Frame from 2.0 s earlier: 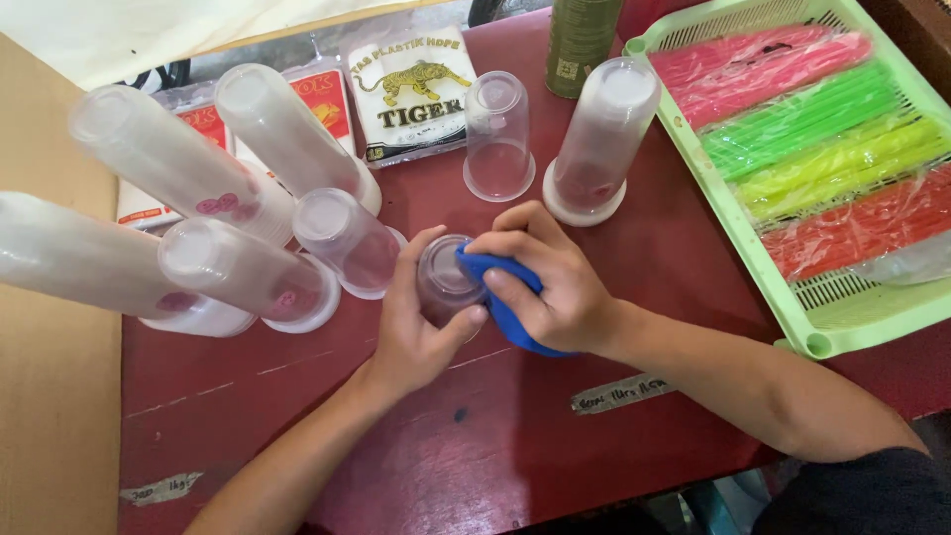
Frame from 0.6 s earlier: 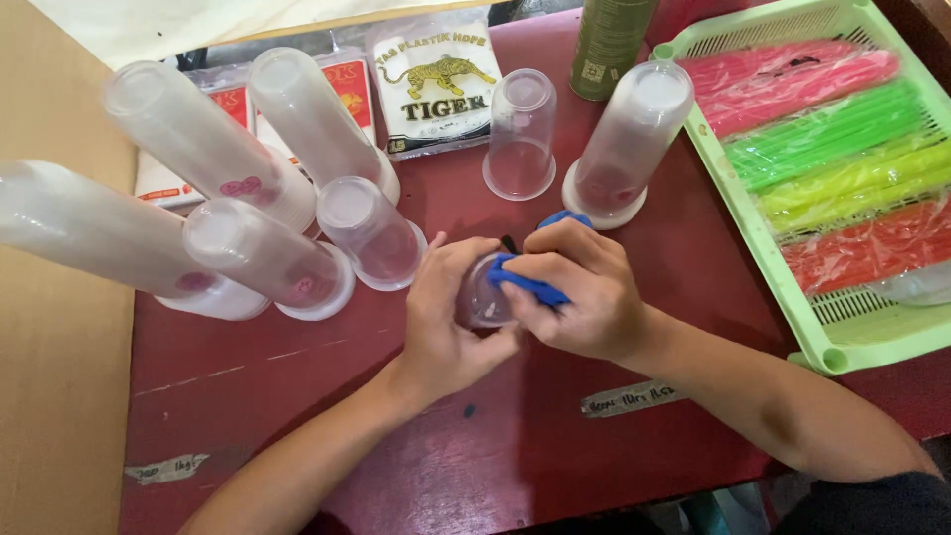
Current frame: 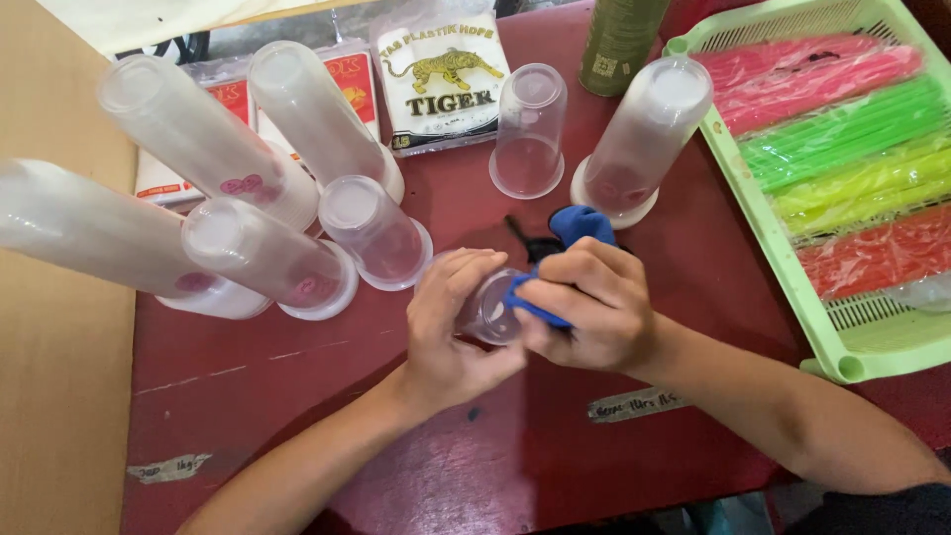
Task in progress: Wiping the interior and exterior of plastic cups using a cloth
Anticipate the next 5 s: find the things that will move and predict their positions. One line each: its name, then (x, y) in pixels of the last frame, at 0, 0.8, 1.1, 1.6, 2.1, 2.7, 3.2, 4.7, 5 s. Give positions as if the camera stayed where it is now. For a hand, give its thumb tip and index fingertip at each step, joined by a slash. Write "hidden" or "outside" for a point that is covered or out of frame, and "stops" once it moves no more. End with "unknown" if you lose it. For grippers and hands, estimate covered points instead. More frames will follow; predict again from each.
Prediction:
clear plastic cup: (484, 303) (484, 301) (482, 294) (483, 288) (484, 296) (482, 289) (476, 287) (470, 296) (463, 286)
blue cleaning cloth: (562, 263) (563, 269) (569, 262) (583, 265) (569, 261) (557, 269) (537, 278) (524, 301) (535, 279)
left hand: (521, 313)/(502, 257) (531, 322)/(505, 258) (532, 318)/(509, 248) (521, 310)/(499, 244) (529, 319)/(509, 253) (522, 317)/(497, 237) (517, 320)/(469, 245) (497, 330)/(463, 247) (503, 317)/(445, 244)
right hand: (514, 307)/(525, 296) (501, 330)/(492, 325) (502, 318)/(488, 314) (517, 299)/(506, 298) (502, 308)/(491, 300) (520, 310)/(508, 296) (507, 309)/(496, 285) (513, 290)/(500, 270) (502, 310)/(497, 287)

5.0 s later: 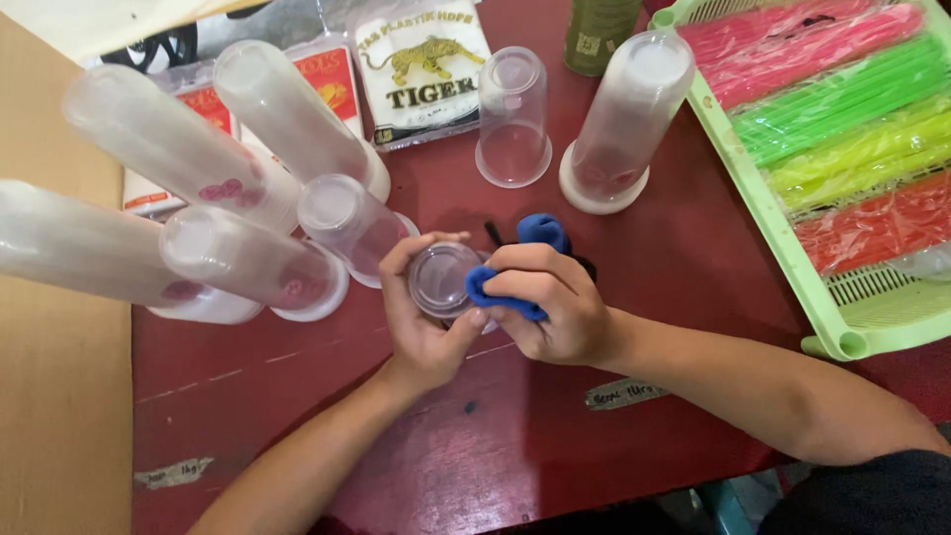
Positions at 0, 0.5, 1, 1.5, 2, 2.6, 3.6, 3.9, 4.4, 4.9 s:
clear plastic cup: (449, 282) (455, 276) (452, 277) (467, 268) (477, 265) (469, 259) (484, 266) (480, 257) stops
blue cleaning cloth: (520, 272) (520, 286) (507, 300) (512, 292) (518, 286) (521, 301) (541, 275) (507, 310) (521, 306) (537, 273)
left hand: (490, 312)/(429, 240) (496, 309)/(427, 243) (494, 297)/(424, 271) (491, 300)/(442, 253) (506, 321)/(448, 251) (492, 322)/(455, 242) (493, 337)/(460, 243) (507, 334)/(450, 238) (488, 321)/(440, 230) (499, 326)/(441, 232)
right hand: (488, 305)/(483, 282) (500, 247)/(492, 235) (492, 292)/(479, 272) (487, 321)/(475, 303) (497, 314)/(481, 297) (491, 293)/(483, 261) (516, 230)/(514, 208) (488, 358)/(474, 336) (490, 273)/(485, 259) (522, 220)/(517, 202)

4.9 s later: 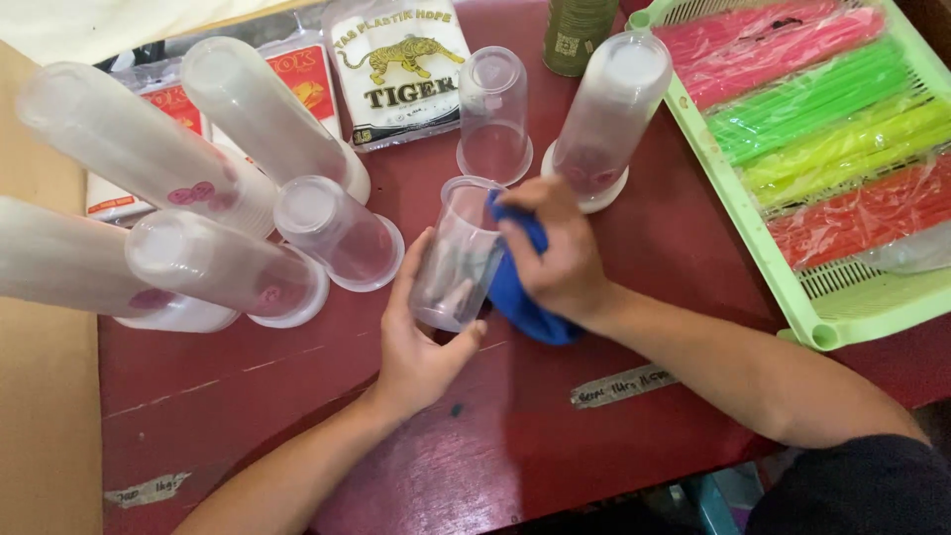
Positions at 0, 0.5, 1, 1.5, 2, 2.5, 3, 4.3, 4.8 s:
clear plastic cup: (461, 256) (458, 257) (459, 257) (453, 253) (455, 254) (456, 254) (453, 258) (459, 283) (436, 293)
blue cleaning cloth: (522, 272) (521, 281) (503, 316) (493, 341) (492, 308) (491, 319) (496, 324) (536, 273) (527, 286)
left hand: (485, 326)/(424, 233) (477, 327)/(432, 252) (475, 322)/(433, 256) (469, 313)/(431, 273) (467, 315)/(441, 271) (483, 313)/(431, 272) (472, 310)/(422, 256) (502, 348)/(446, 291) (488, 332)/(402, 259)
right hand: (505, 219)/(500, 201) (495, 232)/(494, 208) (469, 293)/(463, 273) (456, 348)/(444, 335) (465, 303)/(453, 290) (471, 331)/(447, 309) (460, 317)/(451, 295) (507, 226)/(500, 206) (488, 237)/(476, 216)

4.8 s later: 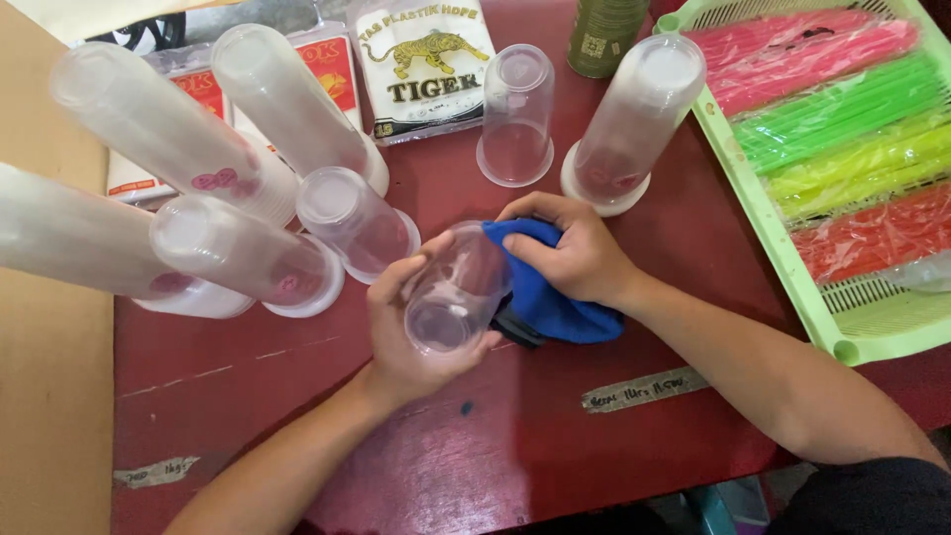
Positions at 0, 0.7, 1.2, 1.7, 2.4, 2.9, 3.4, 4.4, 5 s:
clear plastic cup: (455, 290) (445, 298) (424, 274) (448, 291) (468, 310) (426, 265) (442, 247) (434, 228) (446, 217)
blue cleaning cloth: (544, 288) (554, 282) (525, 317) (539, 298) (539, 294) (528, 315) (537, 307) (527, 318) (533, 316)
left hand: (504, 332)/(423, 255) (499, 321)/(464, 234) (486, 289)/(408, 233) (515, 313)/(458, 237) (524, 326)/(471, 257) (509, 309)/(478, 270) (513, 315)/(460, 241) (500, 308)/(450, 228) (501, 309)/(441, 224)
right hand: (508, 237)/(497, 215) (514, 228)/(505, 211) (494, 272)/(490, 234) (514, 236)/(501, 214) (505, 239)/(498, 206) (513, 259)/(515, 238) (513, 246)/(513, 233) (502, 285)/(496, 270) (499, 291)/(492, 276)

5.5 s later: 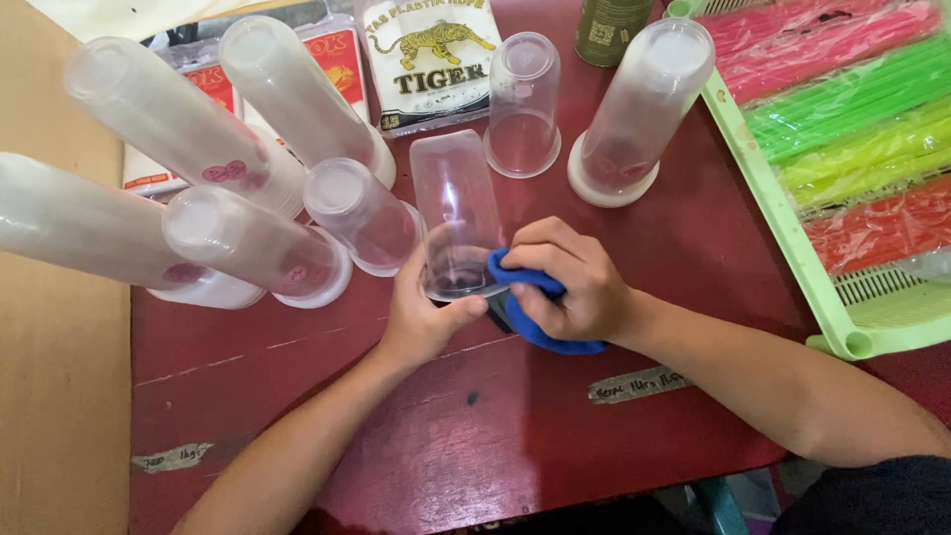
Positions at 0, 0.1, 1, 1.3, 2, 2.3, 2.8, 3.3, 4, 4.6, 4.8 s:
clear plastic cup: (458, 215) (466, 218) (473, 212) (482, 213) (495, 223) (504, 226) (502, 229) (497, 230) (507, 234) (498, 231) (506, 234)
blue cleaning cloth: (533, 302) (542, 286) (532, 310) (530, 305) (548, 258) (526, 275) (532, 272) (538, 260) (533, 279) (553, 247) (534, 279)
left hand: (491, 307)/(460, 221) (494, 311)/(466, 224) (485, 306)/(452, 222) (493, 305)/(446, 218) (504, 301)/(442, 213) (498, 298)/(456, 218) (491, 294)/(465, 224) (488, 294)/(463, 225) (494, 293)/(465, 238) (497, 300)/(454, 225) (487, 292)/(463, 230)
right hand: (508, 279)/(501, 261) (521, 247)/(514, 229) (505, 297)/(500, 278) (504, 290)/(499, 273) (532, 221)/(533, 200) (492, 277)/(482, 263) (516, 241)/(501, 222) (532, 220)/(508, 198) (516, 249)/(502, 231) (549, 198)/(537, 178) (513, 248)/(495, 236)

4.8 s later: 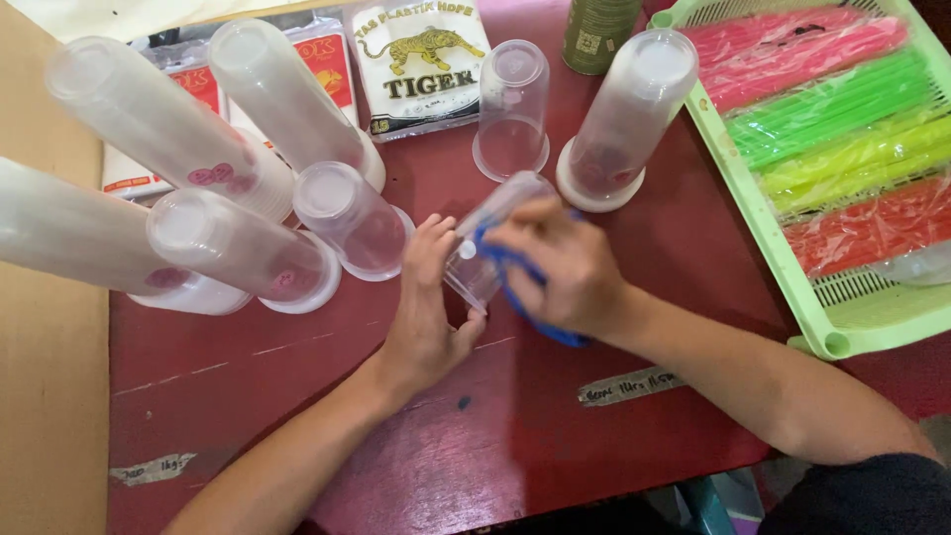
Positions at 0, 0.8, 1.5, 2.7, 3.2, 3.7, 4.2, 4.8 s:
clear plastic cup: (496, 238) (497, 228) (489, 219) (485, 220) (472, 214) (458, 249) (482, 266) (456, 292)
blue cleaning cloth: (525, 282) (520, 292) (526, 282) (525, 295) (531, 301) (546, 293) (567, 267) (511, 302)
left hand: (478, 296)/(454, 234) (476, 301)/(446, 233) (490, 296)/(426, 230) (404, 264)/(439, 228) (402, 264)/(461, 249) (503, 341)/(478, 247) (491, 300)/(458, 229) (507, 317)/(451, 250)
right hand: (504, 251)/(486, 239) (478, 292)/(458, 281) (500, 285)/(472, 286) (491, 306)/(469, 309) (505, 290)/(485, 288) (517, 250)/(505, 227) (561, 217)/(561, 189) (488, 322)/(472, 291)

